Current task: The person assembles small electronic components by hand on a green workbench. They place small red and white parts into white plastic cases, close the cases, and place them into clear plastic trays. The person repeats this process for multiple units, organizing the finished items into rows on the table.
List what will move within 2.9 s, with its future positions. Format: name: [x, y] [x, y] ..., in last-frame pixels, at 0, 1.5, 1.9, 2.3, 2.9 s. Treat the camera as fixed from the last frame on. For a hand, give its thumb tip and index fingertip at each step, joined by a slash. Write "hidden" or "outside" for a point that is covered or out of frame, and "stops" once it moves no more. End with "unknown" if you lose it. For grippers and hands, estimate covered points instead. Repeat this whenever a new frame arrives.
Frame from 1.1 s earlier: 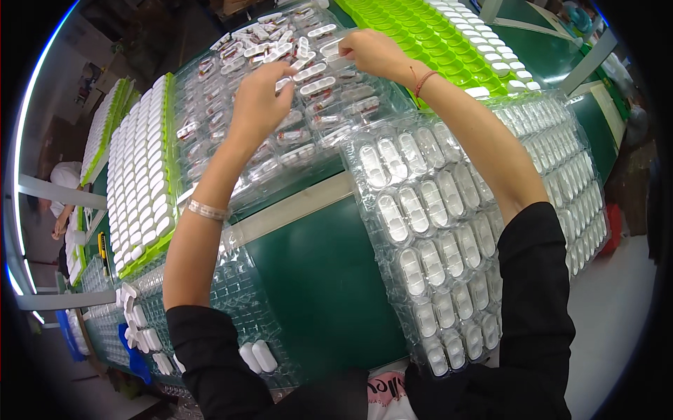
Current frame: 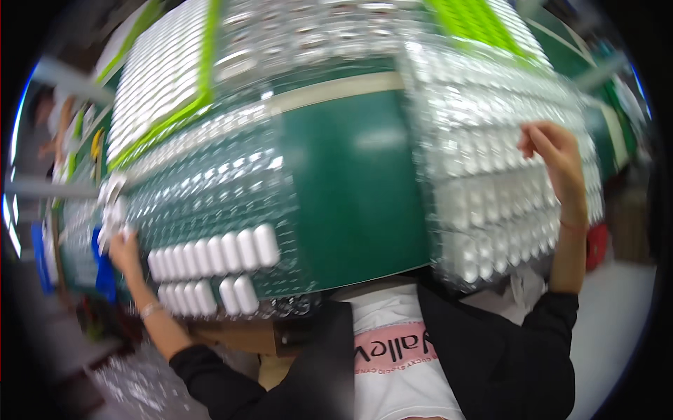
white earbud case body shell: hidden [429, 261] [398, 246] [398, 246] [403, 243]
left hand: [134, 227]/[128, 233] [431, 278]/[424, 244] [406, 261]/[389, 228] [409, 263]/[390, 230] [416, 257]/[392, 221]
right hand: [534, 132]/[523, 129] [459, 237]/[439, 198] [456, 234]/[427, 187] stops

